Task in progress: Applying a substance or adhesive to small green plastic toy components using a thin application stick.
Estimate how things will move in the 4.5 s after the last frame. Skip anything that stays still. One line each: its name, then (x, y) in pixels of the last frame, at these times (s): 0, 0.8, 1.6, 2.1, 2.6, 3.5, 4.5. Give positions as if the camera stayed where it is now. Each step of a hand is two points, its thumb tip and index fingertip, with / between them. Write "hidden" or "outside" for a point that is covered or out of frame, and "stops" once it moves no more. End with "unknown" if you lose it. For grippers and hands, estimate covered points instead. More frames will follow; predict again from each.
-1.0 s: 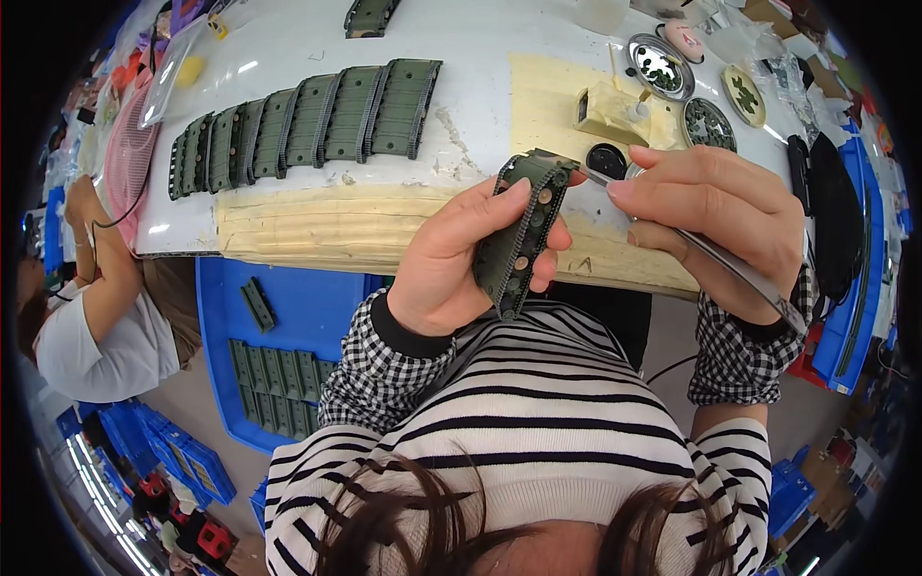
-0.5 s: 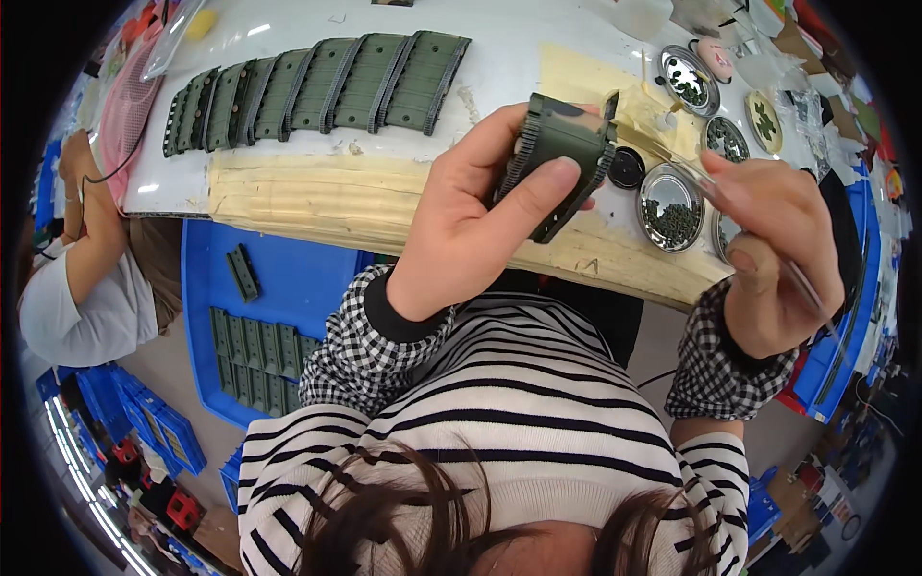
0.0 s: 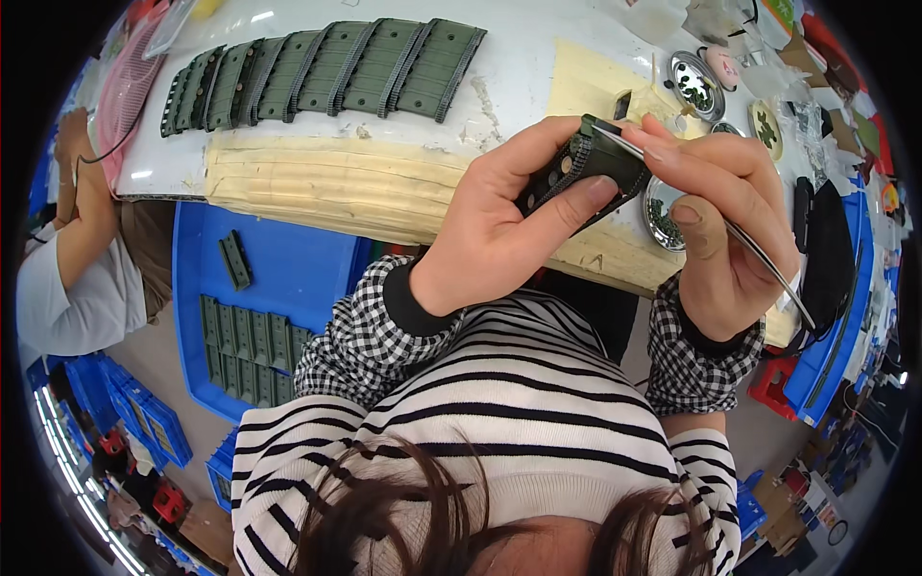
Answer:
green toy tank hull: (583, 173) (593, 179) (563, 178) (555, 173) (585, 179) (282, 75) hidden
metal tweezers: (716, 216) (770, 202) (762, 214) (761, 215) (686, 234) (789, 263) (758, 262)
left hand: (607, 194)/(613, 141) (596, 193)/(608, 141) (505, 107)/(592, 145) (481, 102)/(588, 140) (546, 143)/(599, 150) (344, 71)/(289, 49) outside
right hand: (671, 207)/(653, 151) (756, 197)/(725, 131) (775, 222)/(739, 165) (770, 215)/(737, 160) (613, 248)/(635, 210) (820, 307)/(777, 190) (741, 244)/(737, 190)

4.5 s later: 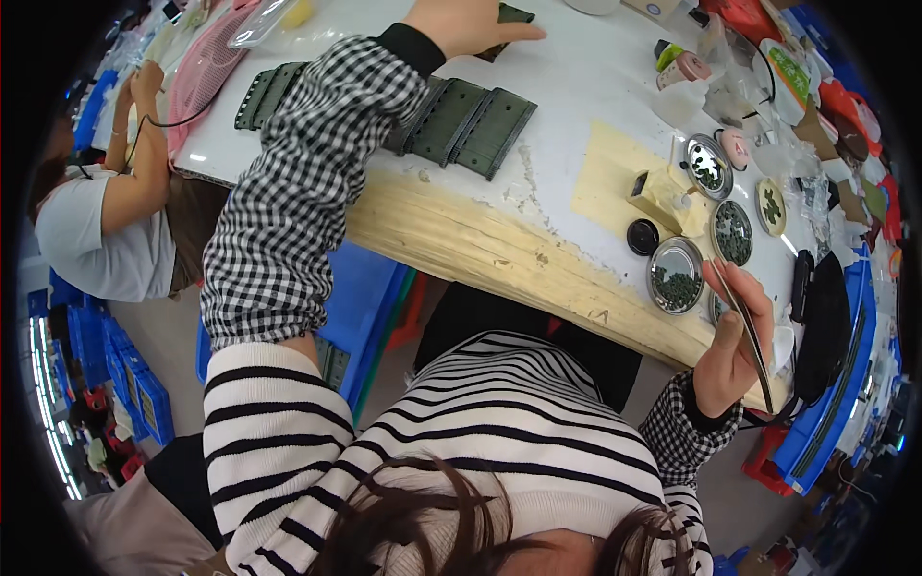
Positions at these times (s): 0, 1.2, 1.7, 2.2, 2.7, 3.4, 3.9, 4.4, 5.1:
green toy tank hull: (493, 132) (578, 253) (602, 279) (607, 289) (606, 289) (569, 234) (539, 229) (549, 229) (555, 235)
metal tweezers: (745, 328) (743, 322) (717, 322) (674, 357) (677, 349) (726, 294) (699, 276) (713, 328) (697, 322)
left hand: (517, 34)/outside (617, 259)/(627, 243) (623, 250)/(622, 285) (616, 241)/(624, 278) (614, 242)/(622, 278) (593, 248)/(567, 154) (572, 233)/(574, 185) (568, 220)/(577, 188) (569, 224)/(580, 196)
right hand: (729, 311)/(731, 267) (718, 294)/(703, 283) (678, 314)/(666, 282) (622, 355)/(638, 292) (631, 360)/(638, 290) (701, 265)/(679, 254) (670, 251)/(662, 240) (694, 305)/(670, 279) (664, 302)/(646, 276)

